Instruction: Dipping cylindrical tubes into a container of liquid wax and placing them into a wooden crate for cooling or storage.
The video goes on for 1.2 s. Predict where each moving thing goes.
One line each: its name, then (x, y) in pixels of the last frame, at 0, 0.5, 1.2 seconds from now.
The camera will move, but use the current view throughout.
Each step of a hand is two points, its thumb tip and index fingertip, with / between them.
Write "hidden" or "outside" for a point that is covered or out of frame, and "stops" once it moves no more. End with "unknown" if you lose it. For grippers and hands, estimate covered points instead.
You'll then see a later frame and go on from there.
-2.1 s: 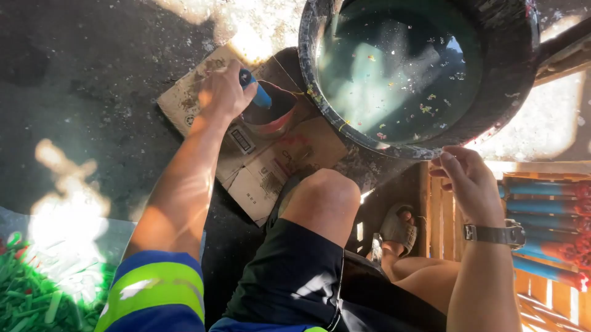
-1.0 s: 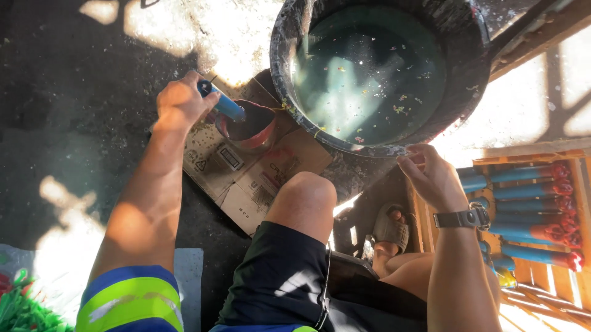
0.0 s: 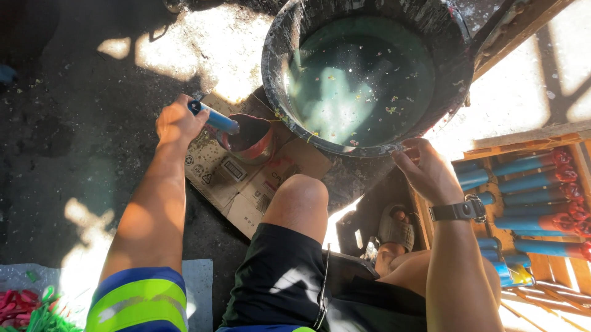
blue candle with red flower tip: (213, 117) (213, 105) (343, 101)
left hand: (204, 112)/(193, 105) (201, 95)/(187, 89) (342, 97)/(335, 86)

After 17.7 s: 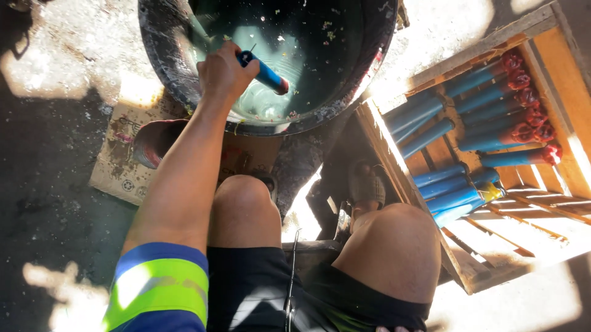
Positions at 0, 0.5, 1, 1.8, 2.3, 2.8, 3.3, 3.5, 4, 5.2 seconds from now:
blue candle with red flower tip: (263, 73) (266, 61) (467, 191) (534, 178) (513, 162) (508, 156) (504, 156) stops
blue cylindrical candle: (427, 137) (427, 137) (427, 137) (427, 137) (427, 137) (427, 137) (427, 137) (427, 137) (424, 138) (61, 142)
left hand: (257, 62)/(239, 53) (253, 50)/(234, 32) (459, 254)/(463, 229) (353, 117)/(353, 86) (353, 112)/(353, 85) (349, 116)/(349, 87) (346, 115)/(346, 86) (349, 114)/(349, 87) (348, 114)/(347, 88) (96, 152)/(39, 127)

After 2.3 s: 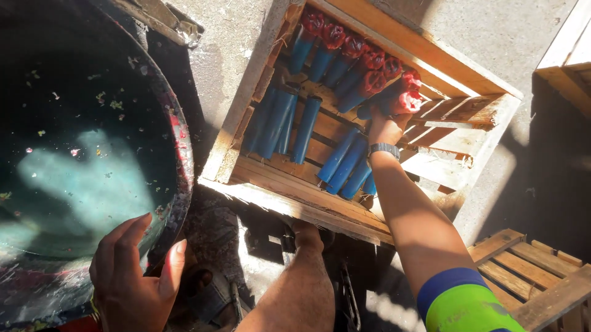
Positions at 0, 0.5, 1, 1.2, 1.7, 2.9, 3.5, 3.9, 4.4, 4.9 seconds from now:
blue candle with red flower tip: (392, 98) (382, 103) stops
blue cylindrical candle: (306, 129) (306, 129) (306, 129) (306, 129) (304, 129) outside outside outside outside outside
left hand: (178, 239)/(147, 218) (180, 241)/(149, 217) (176, 243)/(145, 220) (177, 243)/(146, 220) (176, 242)/(148, 219) outside outside outside outside outside
right hand: (375, 106)/(386, 110) (369, 107)/(384, 101) (372, 110)/(374, 111) (360, 121)/(355, 123) (298, 136)/(309, 136) outside outside/(187, 317) outside/(187, 308) outside/(165, 318) outside/(175, 311)

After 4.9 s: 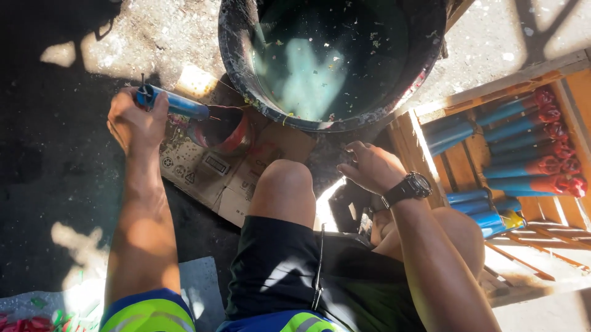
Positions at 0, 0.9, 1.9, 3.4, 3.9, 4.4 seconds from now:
blue cylindrical candle: (174, 103) (226, 51) (292, 58) (192, 113) (170, 108) (165, 109)
left hand: (161, 98)/(141, 98) (221, 38)/(204, 36) (291, 54)/(272, 32) (184, 111)/(170, 107) (160, 103)/(144, 103) (154, 103)/(137, 102)
right hand: (341, 166)/(348, 149) (342, 160)/(346, 142) (337, 153)/(344, 136) (347, 167)/(357, 150) stops

